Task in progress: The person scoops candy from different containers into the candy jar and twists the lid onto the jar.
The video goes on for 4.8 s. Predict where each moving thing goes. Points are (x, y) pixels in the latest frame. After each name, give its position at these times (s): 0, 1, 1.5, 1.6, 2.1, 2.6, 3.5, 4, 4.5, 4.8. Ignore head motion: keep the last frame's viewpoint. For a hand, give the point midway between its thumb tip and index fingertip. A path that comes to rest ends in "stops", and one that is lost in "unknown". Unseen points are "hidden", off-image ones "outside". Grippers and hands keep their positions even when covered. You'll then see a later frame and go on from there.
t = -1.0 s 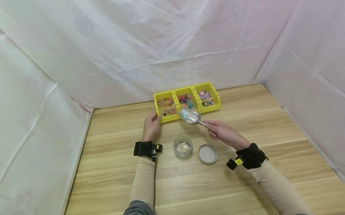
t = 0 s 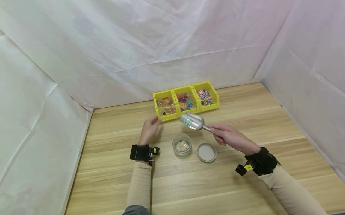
metal scoop: (195, 122) (194, 128) (194, 130) (194, 130) (196, 133) (196, 136) (195, 139) (195, 139) (194, 134) (193, 132)
small clear jar: (182, 145) (182, 145) (182, 145) (182, 145) (182, 145) (182, 145) (182, 145) (181, 145) (179, 136) (179, 134)
teal wrapped candy: (188, 122) (187, 128) (186, 130) (187, 130) (189, 135) (189, 138) (188, 141) (188, 141) (186, 135) (185, 133)
left hand: (159, 117) (180, 137) (183, 142) (183, 142) (183, 142) (181, 141) (180, 139) (184, 143) (181, 135) (180, 133)
right hand: (208, 129) (209, 134) (209, 136) (209, 136) (211, 139) (212, 142) (210, 145) (211, 145) (209, 140) (208, 137)

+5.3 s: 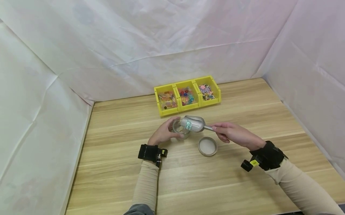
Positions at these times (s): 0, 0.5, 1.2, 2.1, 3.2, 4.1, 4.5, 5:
left hand: (182, 127) (182, 126) (181, 126) (176, 126) (169, 122) (165, 119) stops

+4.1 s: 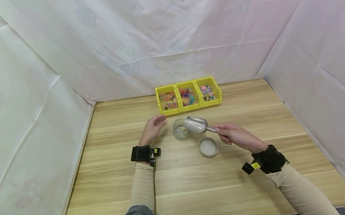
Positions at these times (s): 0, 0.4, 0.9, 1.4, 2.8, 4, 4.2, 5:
metal scoop: (198, 125) (198, 125) (198, 125) (200, 124) (221, 101) (217, 98) stops
left hand: (165, 119) (165, 119) (166, 118) (165, 113) (159, 110) stops
right hand: (213, 130) (213, 130) (213, 130) (215, 130) (235, 110) (227, 104) (226, 102) (224, 96)

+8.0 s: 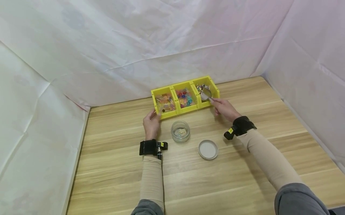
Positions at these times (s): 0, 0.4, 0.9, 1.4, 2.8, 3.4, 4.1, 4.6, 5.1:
metal scoop: (206, 94) (206, 94) (207, 94) (209, 93) (207, 98) (204, 103) (204, 110) (201, 118) (200, 121)
rainbow swirl lollipop candies: hidden hidden hidden hidden (197, 93) (193, 99) (191, 107) (189, 117) (187, 121)
left hand: (157, 111) (157, 111) (157, 111) (157, 111) (157, 111) (157, 113) (167, 124) (176, 130) (180, 129)
right hand: (211, 100) (210, 101) (212, 100) (215, 100) (217, 107) (216, 110) (218, 117) (217, 122) (217, 124)

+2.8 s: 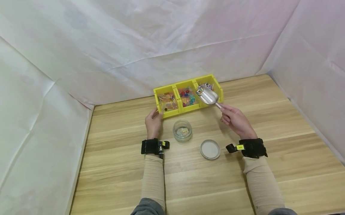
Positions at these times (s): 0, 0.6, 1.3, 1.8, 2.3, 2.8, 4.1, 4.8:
metal scoop: (209, 97) (207, 102) (206, 110) (203, 117) (202, 120) (201, 122) (201, 125) (201, 125)
rainbow swirl lollipop candies: (199, 92) (195, 98) (194, 106) (191, 116) (189, 120) (188, 122) (188, 127) (188, 127)
left hand: (159, 110) (159, 112) (169, 123) (178, 129) (182, 129) stops
right hand: (220, 106) (219, 110) (220, 116) (219, 122) (219, 124) (217, 125) stops

